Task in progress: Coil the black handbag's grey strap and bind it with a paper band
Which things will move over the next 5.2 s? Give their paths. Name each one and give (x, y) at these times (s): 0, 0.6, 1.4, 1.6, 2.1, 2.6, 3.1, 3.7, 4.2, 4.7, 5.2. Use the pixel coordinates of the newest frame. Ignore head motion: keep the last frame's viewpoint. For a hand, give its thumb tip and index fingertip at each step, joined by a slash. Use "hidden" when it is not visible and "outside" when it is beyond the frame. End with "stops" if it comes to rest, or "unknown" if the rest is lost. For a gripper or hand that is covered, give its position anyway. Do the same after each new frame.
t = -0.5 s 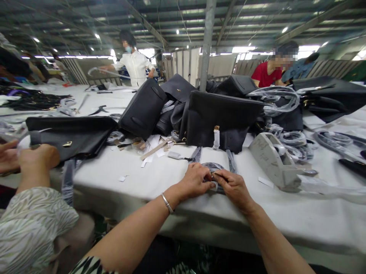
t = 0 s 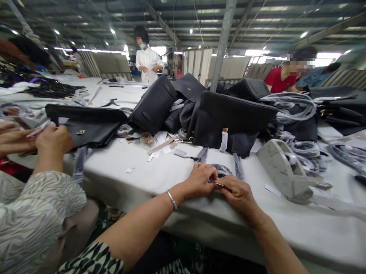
white paper band: (219, 184) (218, 194) (219, 188) stops
left hand: (221, 185)/(215, 181) (218, 188)/(217, 184) (215, 191)/(218, 184) (219, 194)/(219, 184) (215, 192)/(218, 184) (216, 193)/(223, 185) (212, 189)/(218, 187) stops
right hand: (220, 185)/(215, 187) (221, 198)/(216, 186) (218, 190)/(218, 186) (221, 192)/(219, 183) (221, 192)/(218, 177) (223, 191)/(218, 170) (277, 163)/(275, 155) (295, 161)/(303, 170) (326, 165)/(330, 170) (333, 179)/(337, 183) (343, 194)/(355, 197)

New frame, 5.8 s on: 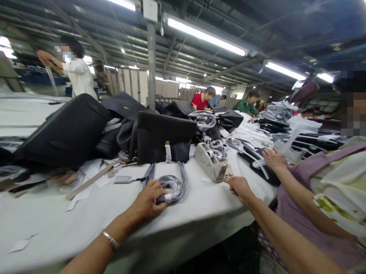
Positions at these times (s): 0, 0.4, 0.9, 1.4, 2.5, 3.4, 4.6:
coiled grey strap: (170, 188) (170, 187) (167, 186) (168, 185) (170, 186) (163, 169) (166, 171)
white paper band: (168, 198) (169, 197) (168, 196) (168, 195) (170, 195) (155, 179) (157, 181)
left hand: (163, 201)/(168, 196) (166, 201)/(166, 198) (167, 201)/(165, 200) (169, 200)/(165, 200) (167, 199)/(172, 194) (157, 185)/(159, 180) (158, 183)/(160, 178)
right hand: (224, 174)/(227, 180) (172, 199)/(171, 205) (167, 194)/(169, 202) (170, 196)/(168, 203) (170, 198)/(171, 202) (157, 181)/(161, 185) (167, 185)/(165, 184)

